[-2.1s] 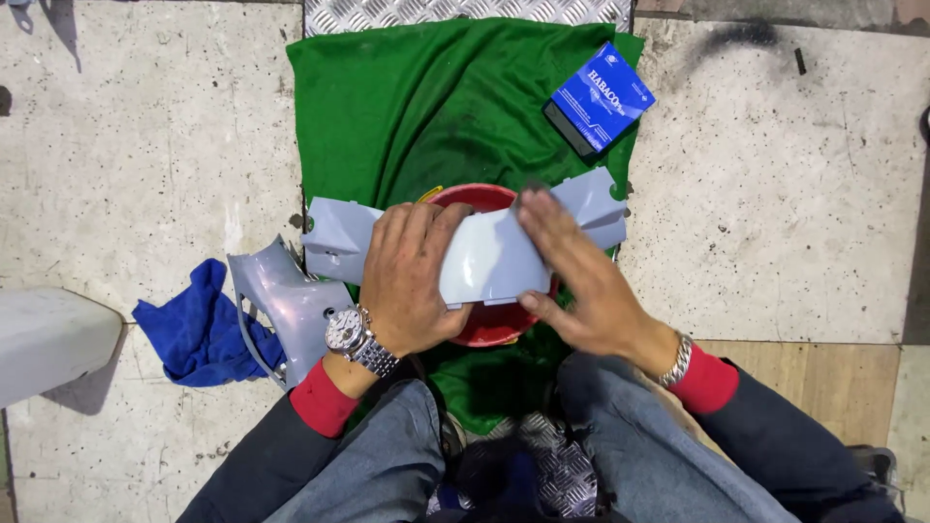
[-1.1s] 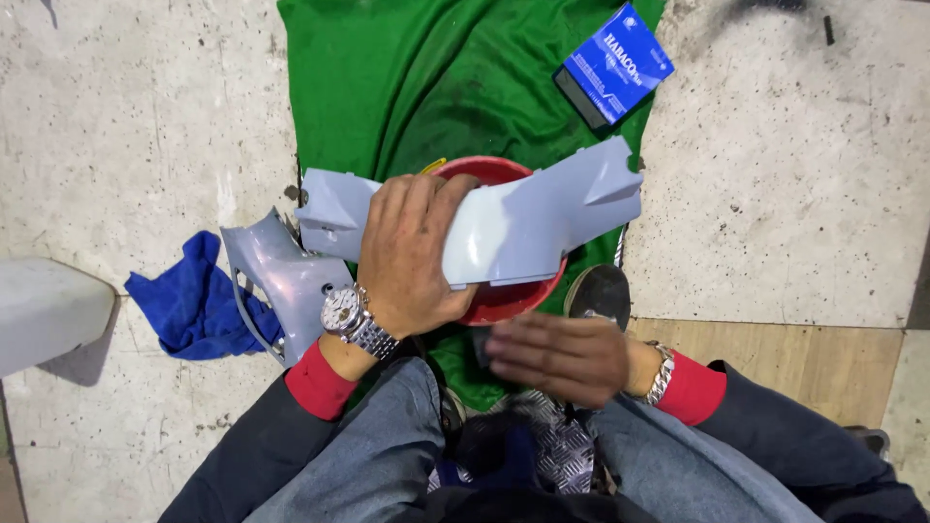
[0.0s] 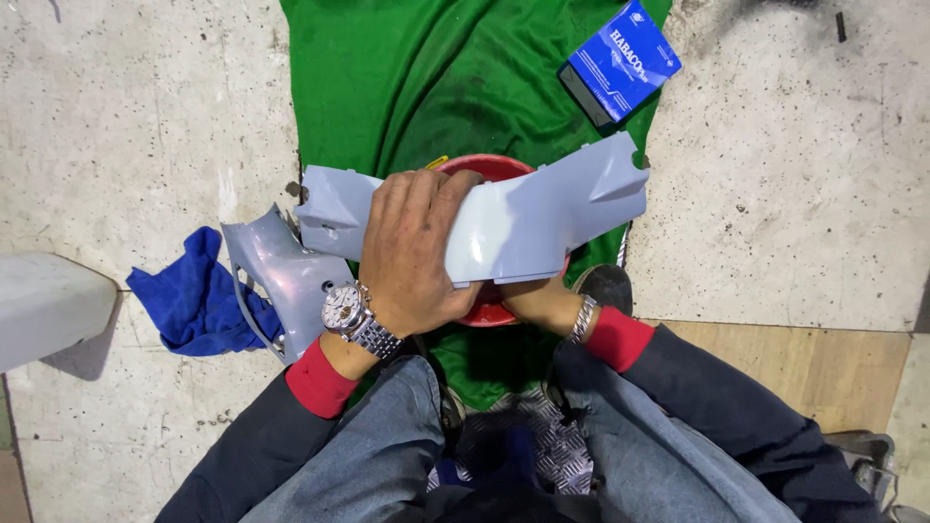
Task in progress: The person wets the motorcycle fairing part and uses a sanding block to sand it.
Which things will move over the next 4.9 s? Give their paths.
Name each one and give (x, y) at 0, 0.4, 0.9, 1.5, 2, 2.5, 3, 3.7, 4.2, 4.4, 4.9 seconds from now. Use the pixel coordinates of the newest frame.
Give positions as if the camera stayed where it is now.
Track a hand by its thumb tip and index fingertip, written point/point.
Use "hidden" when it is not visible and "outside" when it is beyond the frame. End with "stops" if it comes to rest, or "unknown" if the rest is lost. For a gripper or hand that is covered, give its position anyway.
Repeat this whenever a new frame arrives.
dark gray sanding block: hidden hidden hidden (537, 252) (522, 241) (548, 206) (523, 252) (529, 239) (534, 226) (561, 189) (517, 247)
left hand: (489, 255)/(480, 174) (488, 257)/(482, 176) (490, 263)/(484, 175) (489, 274)/(483, 183) (489, 277)/(480, 189) (489, 279)/(480, 184) (484, 272)/(485, 186) (481, 268)/(484, 182) stops
right hand: (538, 259)/(537, 268) (506, 293)/(507, 301) (508, 303)/(509, 308) (551, 283)/(529, 250) (495, 361)/(518, 240) (535, 304)/(529, 202) (511, 389)/(499, 267) (524, 354)/(501, 241) (515, 353)/(507, 238) (535, 278)/(542, 172) (500, 383)/(488, 263)

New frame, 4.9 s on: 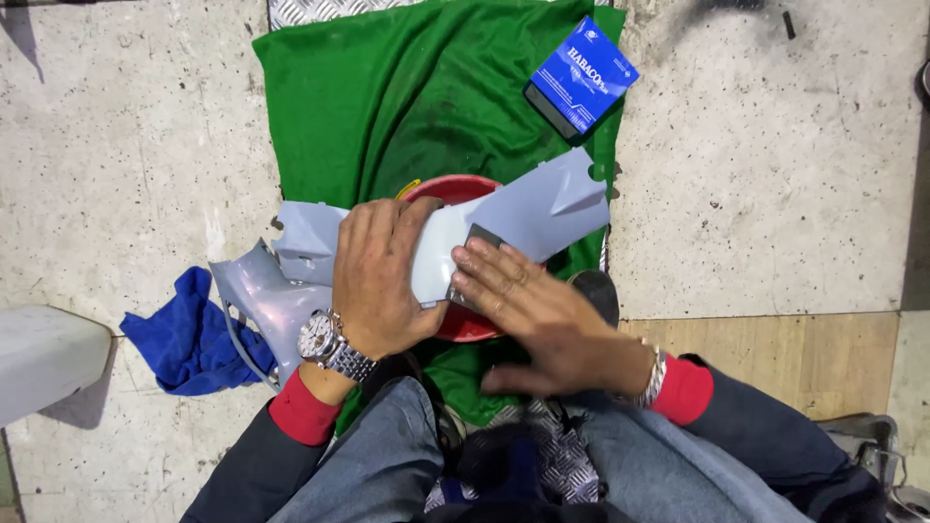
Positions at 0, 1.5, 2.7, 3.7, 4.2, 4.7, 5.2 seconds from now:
dark gray sanding block: (478, 261) (478, 267) (494, 254) (496, 255) (543, 188) (514, 216) (527, 197)
left hand: (444, 282)/(436, 198) (450, 291)/(441, 204) (449, 280)/(439, 202) (449, 303)/(436, 210) stops
right hand: (473, 395)/(451, 279) (469, 411)/(443, 293) (473, 395)/(469, 268) (488, 403)/(478, 279) (518, 257)/(529, 168) (464, 307)/(490, 200) (477, 272)/(507, 180)

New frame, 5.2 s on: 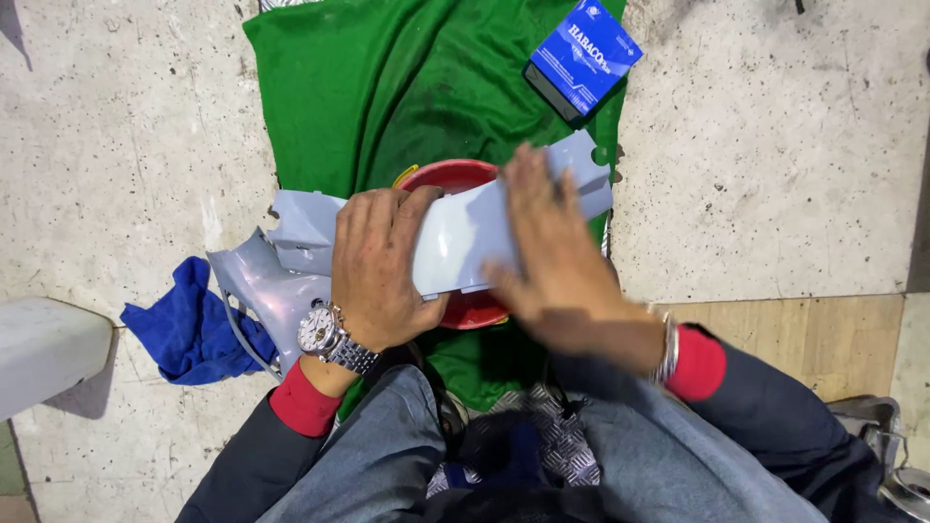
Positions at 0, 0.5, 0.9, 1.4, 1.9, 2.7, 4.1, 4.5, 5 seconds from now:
dark gray sanding block: (527, 180) (542, 164) (543, 162) (511, 206) (533, 175) (507, 206) (530, 176) stops
left hand: (450, 284)/(432, 191) (455, 283)/(434, 188) (453, 284)/(433, 191) (452, 280)/(429, 186) (454, 278)/(432, 187) (458, 273)/(429, 184) (451, 387)/(472, 312) (469, 326)/(483, 276) (156, 294)/(169, 254)
right hand: (477, 259)/(506, 164) (503, 226)/(523, 146) (504, 217)/(529, 137) (474, 288)/(491, 187) (498, 236)/(517, 153) (488, 292)/(493, 193) (509, 286)/(516, 151) (511, 299)/(519, 156) (492, 297)/(512, 158)

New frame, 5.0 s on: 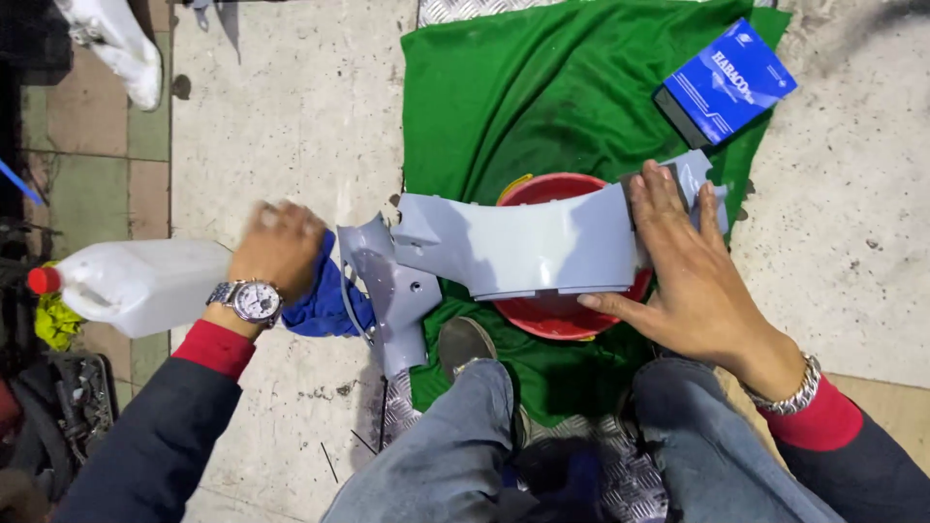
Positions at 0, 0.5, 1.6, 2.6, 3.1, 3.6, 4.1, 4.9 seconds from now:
dark gray sanding block: (648, 198) (651, 208) (614, 216) (595, 219) (638, 195) (608, 216) (646, 188) (601, 227)
left hand: (300, 250)/(314, 219) (550, 310)/(565, 196) (541, 269)/(537, 178) (560, 279)/(542, 188) stops
right hand: (585, 302)/(631, 173) (585, 311)/(634, 183) (596, 316)/(613, 212) (576, 299)/(572, 215) (596, 254)/(628, 174) (582, 283)/(590, 202) (606, 242)/(635, 161) (573, 310)/(586, 216)

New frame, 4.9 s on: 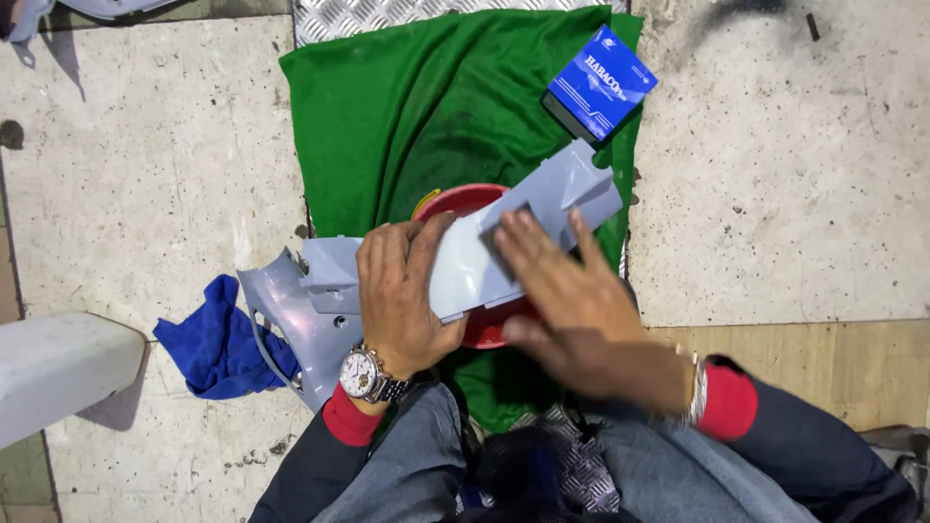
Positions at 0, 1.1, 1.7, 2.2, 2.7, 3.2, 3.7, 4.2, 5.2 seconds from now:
dark gray sanding block: (511, 240) (542, 184) (504, 243) (541, 200) (505, 239) (553, 175) (503, 240) (538, 185) (529, 199)
right hand: (498, 328)/(495, 230) (514, 235)/(521, 164) (481, 334)/(482, 235) (513, 259)/(523, 180) (489, 326)/(487, 232) (526, 224)/(536, 156) (478, 340)/(486, 239) (512, 236)/(518, 164) (506, 270)/(505, 188)

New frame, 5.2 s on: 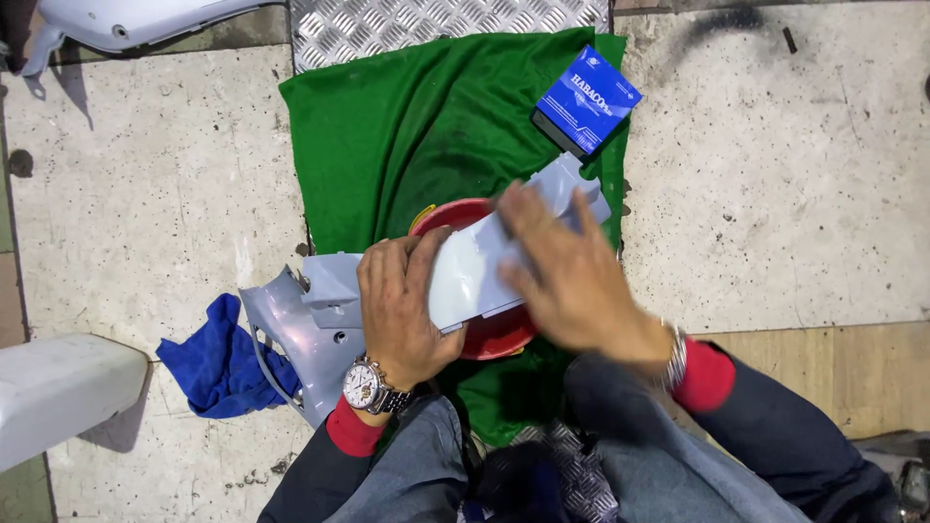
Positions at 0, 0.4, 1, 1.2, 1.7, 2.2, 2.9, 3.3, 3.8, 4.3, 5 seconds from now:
dark gray sanding block: (519, 212) (519, 206) (493, 245) (495, 255) (545, 193) (507, 247) (499, 255) (505, 237) (539, 191) (501, 250) (508, 240)
right hand: (498, 280)/(496, 202) (498, 257)/(498, 189) (489, 313)/(473, 238) (480, 345)/(475, 255) (514, 244)/(531, 179) (477, 341)/(494, 240) (472, 355)/(481, 252) (488, 309)/(488, 225) (513, 230)/(524, 170) (480, 333)/(486, 240) (487, 315)/(489, 226)

